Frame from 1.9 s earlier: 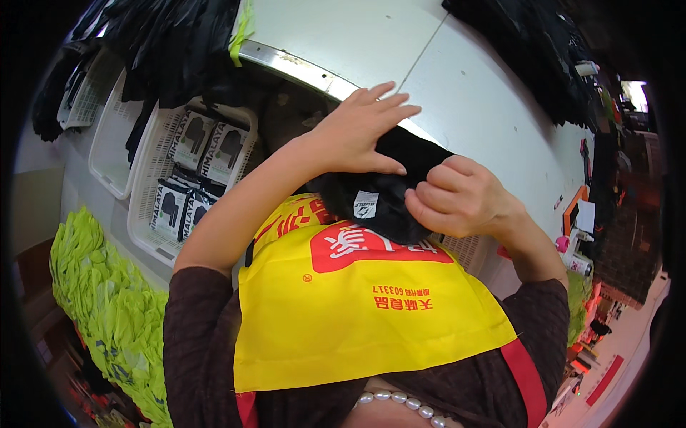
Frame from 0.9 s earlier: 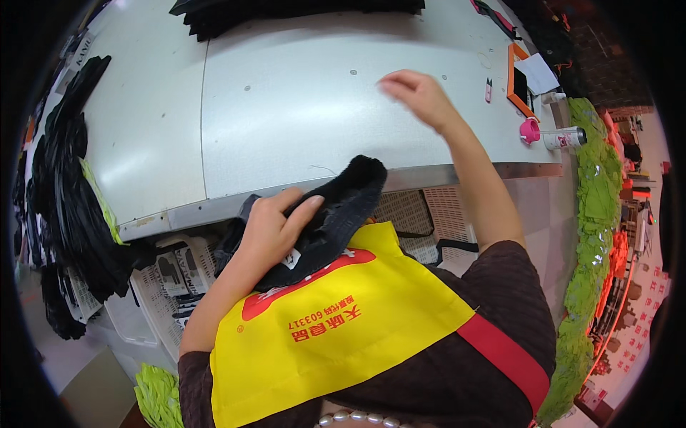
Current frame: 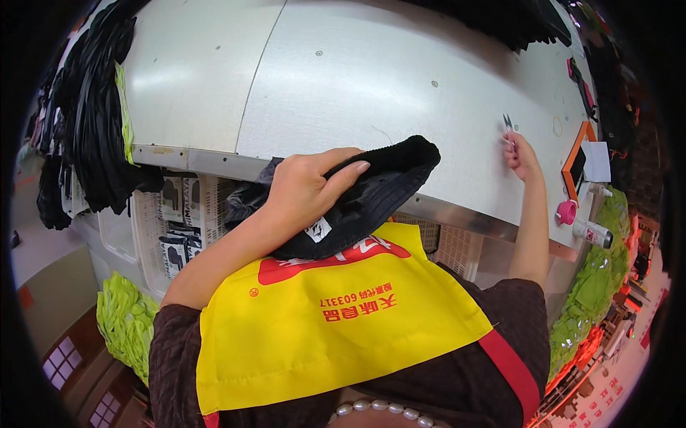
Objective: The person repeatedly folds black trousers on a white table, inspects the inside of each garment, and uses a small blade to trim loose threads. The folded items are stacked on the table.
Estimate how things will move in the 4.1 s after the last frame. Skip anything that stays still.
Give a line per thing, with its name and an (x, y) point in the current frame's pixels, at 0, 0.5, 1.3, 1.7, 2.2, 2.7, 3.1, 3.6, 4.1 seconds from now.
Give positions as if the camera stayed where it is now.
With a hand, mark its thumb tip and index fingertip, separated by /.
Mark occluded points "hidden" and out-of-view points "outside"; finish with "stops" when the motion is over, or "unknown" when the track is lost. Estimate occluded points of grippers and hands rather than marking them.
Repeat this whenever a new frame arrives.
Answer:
black trousers: (359, 198) (361, 198) (359, 205) (351, 217) (299, 241) (224, 262) (234, 259) (246, 257) (309, 222)
small pink thread snips: (509, 131) (445, 125) (429, 117) (518, 147) (507, 163) (507, 163) (507, 163) (507, 163) (513, 148)
left hand: (361, 168)/(359, 157) (365, 167)/(362, 155) (364, 178)/(364, 161) (351, 197)/(353, 162) (281, 237)/(267, 228) (207, 280)/(205, 274) (205, 240)/(200, 228) (191, 235)/(190, 226) (242, 192)/(240, 181)
right hand: (509, 133)/(506, 137) (461, 124)/(460, 123) (452, 114)/(459, 126) (515, 155)/(523, 156) (328, 202)/(317, 185) (284, 244)/(271, 231) (292, 277)/(276, 267) (361, 307)/(365, 288) (505, 147)/(522, 142)

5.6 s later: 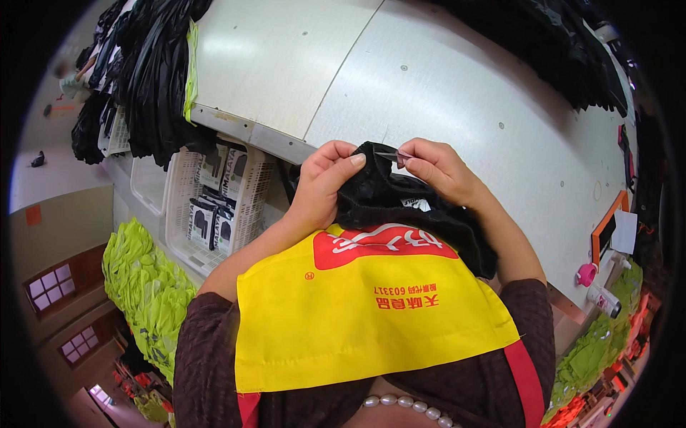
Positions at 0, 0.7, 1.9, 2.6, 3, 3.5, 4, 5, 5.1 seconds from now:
black trousers: (397, 203) (385, 222) (179, 225) (151, 226) (126, 313) (136, 285) (187, 174) (176, 152) (184, 152)
small pink thread snips: (397, 157) (561, 192) (547, 204) stops
left hand: (358, 157)/(360, 155) (317, 192)/(337, 171) (144, 234)/(140, 229) (104, 245)/(101, 234) (98, 314)/(95, 310) (86, 230)/(78, 219) (218, 201)/(241, 202) (163, 211)/(173, 201) (163, 219)/(172, 209)
right hand: (408, 161)/(399, 164) (547, 193)/(556, 188) (236, 158)/(227, 150) (196, 121)/(193, 100) (169, 332)/(164, 308) (97, 261)/(85, 260) (112, 181)/(98, 179) outside outside

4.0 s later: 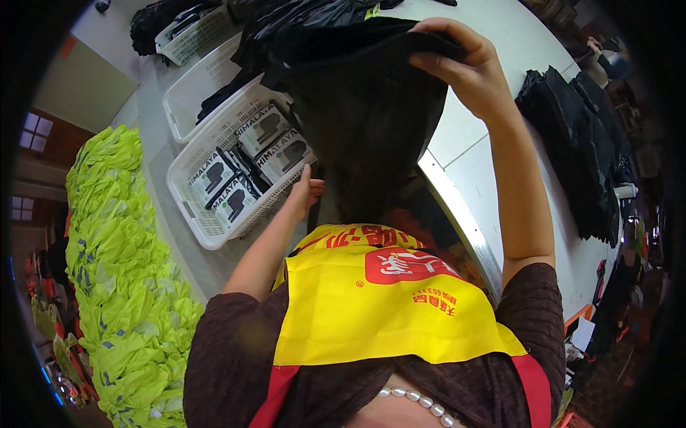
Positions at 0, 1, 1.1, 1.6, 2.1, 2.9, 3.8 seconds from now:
black trousers: (359, 118) (427, 102) (429, 109) (420, 74) hidden (469, 146) (478, 121)
left hand: (307, 163)/(323, 178) (295, 126)/(305, 126) (285, 133)/(295, 133) (249, 107)/(252, 97) unknown
right hand: (420, 61)/(413, 41) (567, 89)/(556, 66) (558, 98)/(546, 74) (555, 21)/outside unknown

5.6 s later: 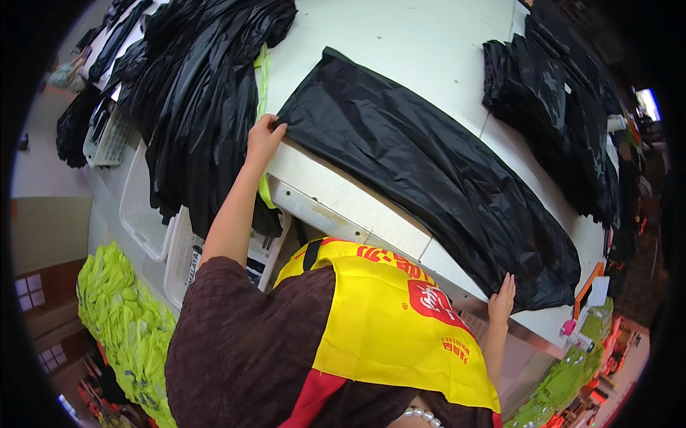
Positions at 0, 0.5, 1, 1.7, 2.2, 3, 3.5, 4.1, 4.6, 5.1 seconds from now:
black trousers: (434, 171) (444, 184) (441, 185) (434, 180) (443, 200) (431, 189) (432, 191) (455, 205) (486, 227) (485, 221)
left hand: (285, 126)/(276, 124) (282, 136)/(282, 122) (323, 37)/(323, 41) (268, 125)/(259, 123) (255, 137)/(245, 127) (279, 73)/(281, 72) (290, 78)/(281, 75) (306, 124)/(298, 100) (298, 189)/(311, 162) (275, 151)/(297, 131)
right hand: (500, 295)/(509, 274) (509, 303)/(517, 292) (508, 303)/(519, 290) (503, 305)/(513, 289) (516, 299)/(522, 284) (520, 213)/(527, 201) (527, 204)/(530, 204) (493, 242)/(514, 232) (531, 302)/(542, 289) (537, 302)/(543, 287)

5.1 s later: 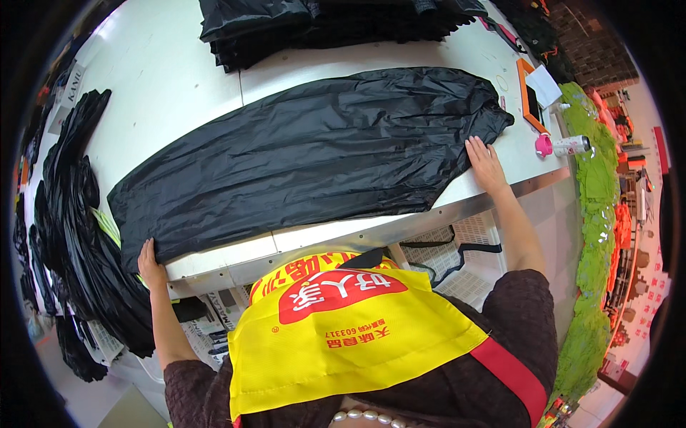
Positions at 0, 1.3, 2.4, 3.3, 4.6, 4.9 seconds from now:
black trousers: (316, 155) (297, 165) (332, 139) (379, 122) (401, 126) (392, 133)
left hand: (153, 263)/(150, 239) (128, 234)/(118, 236) (111, 214)/(115, 210) (420, 157)/(423, 133) (422, 120)/(411, 118) (385, 168)/(380, 135)
right hand: (477, 160)/(468, 141) (468, 113)/(475, 98) (287, 204)/(286, 166) (281, 259)/(274, 245) (335, 141)/(327, 132) (346, 139)/(337, 130)

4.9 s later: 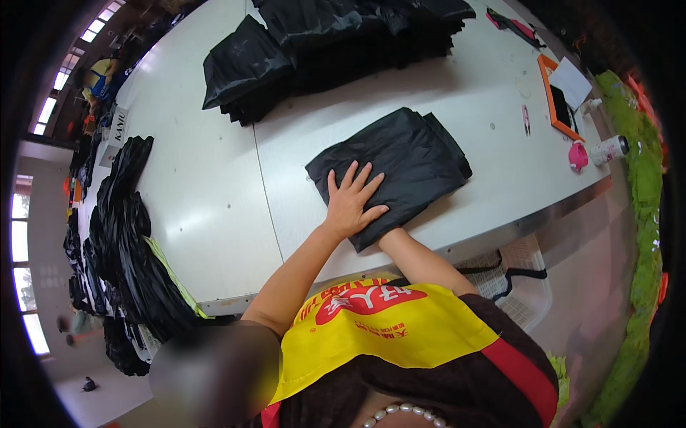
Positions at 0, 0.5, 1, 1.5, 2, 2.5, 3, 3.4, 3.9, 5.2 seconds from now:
black trousers: (391, 171) (400, 160) (402, 160) (243, 123) (248, 52) (259, 41) (266, 47) stops
black trousers: hidden hidden hidden hidden hidden hidden (139, 283) (116, 286) (199, 264) (253, 334)
left hand: (386, 208)/(380, 175) (419, 190)/(404, 161) (378, 178)/(349, 153) (201, 162)/(211, 145) (228, 66)/(217, 65) (239, 57)/(221, 56) (142, 283)/(136, 288) (114, 292)/(116, 294) (257, 320)/(275, 331) (262, 353)/(231, 355)
right hand: (349, 181)/(344, 171) (388, 180)/(370, 183) (413, 171)/(427, 161) (248, 105)/(251, 75) (268, 62)/(271, 63) (259, 90)/(263, 60) (316, 209)/(302, 191) (282, 243)/(269, 230) (223, 237)/(227, 236) (269, 315)/(230, 295)

